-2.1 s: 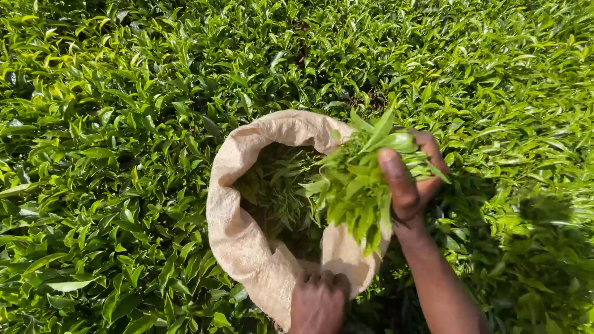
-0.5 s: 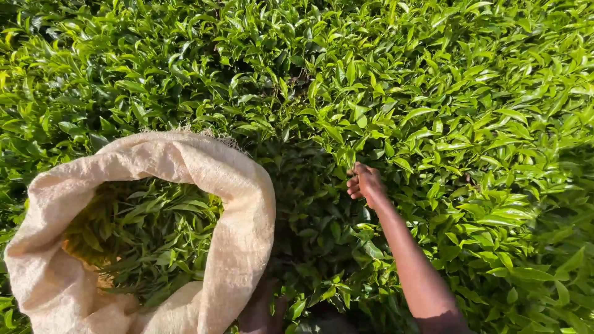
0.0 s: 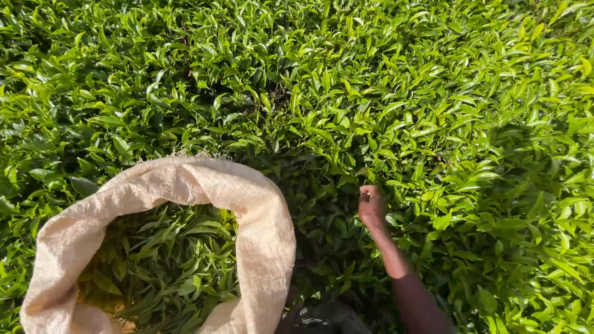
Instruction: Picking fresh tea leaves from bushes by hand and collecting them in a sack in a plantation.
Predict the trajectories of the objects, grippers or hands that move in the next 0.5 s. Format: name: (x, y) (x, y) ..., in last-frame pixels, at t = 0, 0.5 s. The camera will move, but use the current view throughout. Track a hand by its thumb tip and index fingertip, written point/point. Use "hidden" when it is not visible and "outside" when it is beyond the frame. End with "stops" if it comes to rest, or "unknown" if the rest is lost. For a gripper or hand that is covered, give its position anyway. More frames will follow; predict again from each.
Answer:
right hand: (364, 193)/(361, 187) (348, 187)/(352, 183)

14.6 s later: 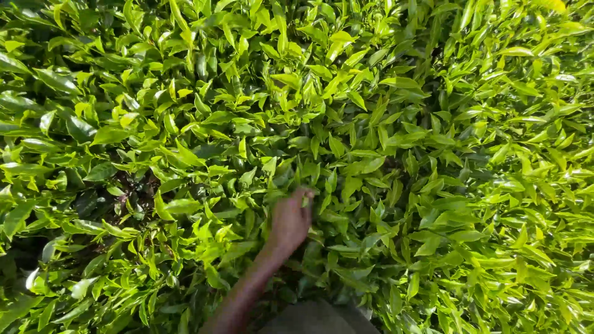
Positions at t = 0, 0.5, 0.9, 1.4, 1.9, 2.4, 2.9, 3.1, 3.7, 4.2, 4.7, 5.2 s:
small handful of tea shoots: (305, 199) (336, 209) (334, 230) (330, 256) (327, 283) (295, 313) (249, 311) (249, 304) outside outside (185, 318) (216, 272)
small handful of tea shoots: hidden hidden hidden hidden hidden hidden (345, 181) (332, 194) (326, 252) (320, 321) (228, 239) (265, 280)
left hand: (317, 203)/(313, 196) (348, 206)/(336, 223) (346, 212)/(337, 225) (338, 229)/(326, 236) (328, 264)/(336, 273) (278, 279)/(292, 290) (217, 298)/(231, 290) (230, 279)/(244, 280) (286, 306)/(296, 310) outside/(201, 327) (170, 322)/(172, 310) (204, 239)/(223, 253)

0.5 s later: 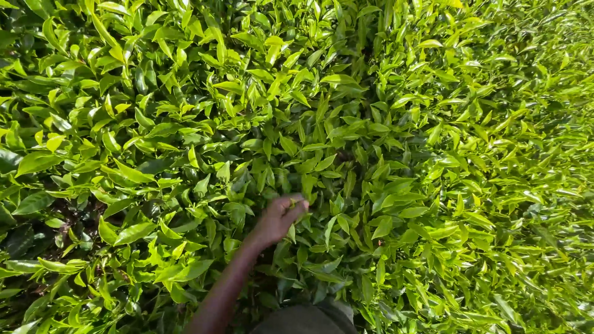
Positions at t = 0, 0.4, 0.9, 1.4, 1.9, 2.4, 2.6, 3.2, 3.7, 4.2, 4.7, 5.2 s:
small handful of tea shoots: (294, 203) (294, 224) (294, 250) (294, 277) (268, 314) (218, 321) (218, 314) outside outside outside (179, 287) (186, 299)
small handful of tea shoots: hidden hidden hidden hidden hidden (305, 179) (291, 191) (290, 247) (288, 314) (190, 251) (230, 284) (213, 295)
left hand: (305, 199)/(295, 217) (307, 207)/(300, 221) (302, 225)/(292, 235) (293, 258)/(303, 266) (246, 283)/(262, 292) (182, 312)/(197, 302) (194, 290)/(210, 290) (253, 306)/(264, 309) outside outside (161, 254)/(185, 266) (163, 298)/(178, 296)

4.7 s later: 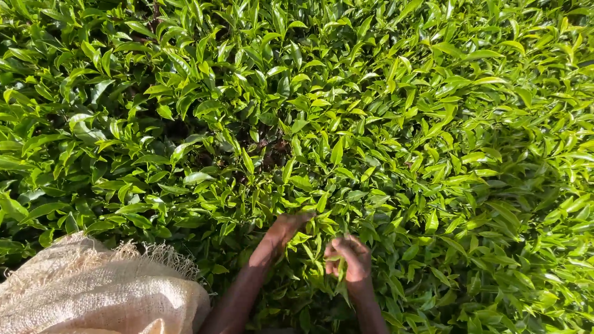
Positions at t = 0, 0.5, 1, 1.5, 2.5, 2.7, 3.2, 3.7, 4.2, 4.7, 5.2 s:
small handful of tea shoots: (297, 238) (306, 249) (248, 242) (218, 224) (178, 174) (191, 169) (144, 159) (163, 158) (132, 158) (142, 167) (124, 163)
small handful of tea shoots: (340, 269) (324, 265) (308, 261) (302, 246) (257, 198) (260, 216) (264, 229) (268, 239) (268, 238) (270, 238) (272, 237)
left hand: (311, 207)/(309, 228) (297, 234)/(300, 242) (243, 225)/(254, 233) (201, 195)/(210, 194) (153, 159)/(182, 169) (185, 157)/(190, 163) (113, 150)/(132, 152) (153, 144)/(156, 151) (109, 153)/(125, 158) (116, 171)/(124, 167) (90, 155)/(100, 156)
right hand: (337, 242)/(333, 244) (329, 215)/(322, 209) (300, 264)/(309, 266) (292, 237)/(294, 251) (250, 160)/(252, 194) (239, 184)/(250, 202) (245, 210)/(238, 213) (250, 216)/(242, 221) (256, 220)/(247, 225) (259, 220)/(251, 224) (264, 222)/(255, 226)

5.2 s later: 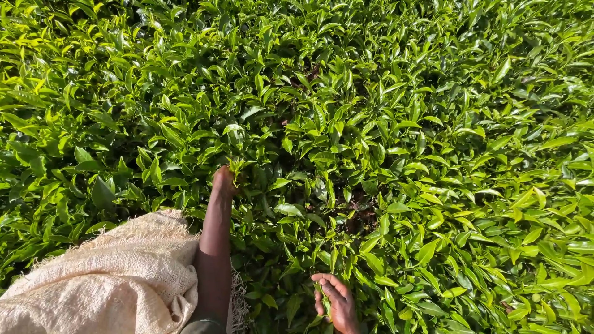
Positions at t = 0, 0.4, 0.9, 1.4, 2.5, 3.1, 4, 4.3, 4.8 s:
small handful of tea shoots: (237, 172) (244, 170) (255, 177) (234, 142) (216, 122) (177, 129) (195, 122) (193, 93) (221, 91)
left hand: (219, 156)/(224, 159) (243, 147)/(243, 163) (235, 172)/(241, 181) (232, 148)/(236, 157) (213, 111)/(212, 119) (176, 116)/(177, 124) (208, 110)/(202, 117) (179, 71)/(181, 84) (209, 73)/(209, 83)
right hand: (323, 283)/(311, 280) (321, 287)/(311, 284) (328, 287)/(318, 285) (331, 290)/(321, 286) (328, 284)/(320, 283) (329, 279)/(321, 278) (330, 283)/(324, 282) stops

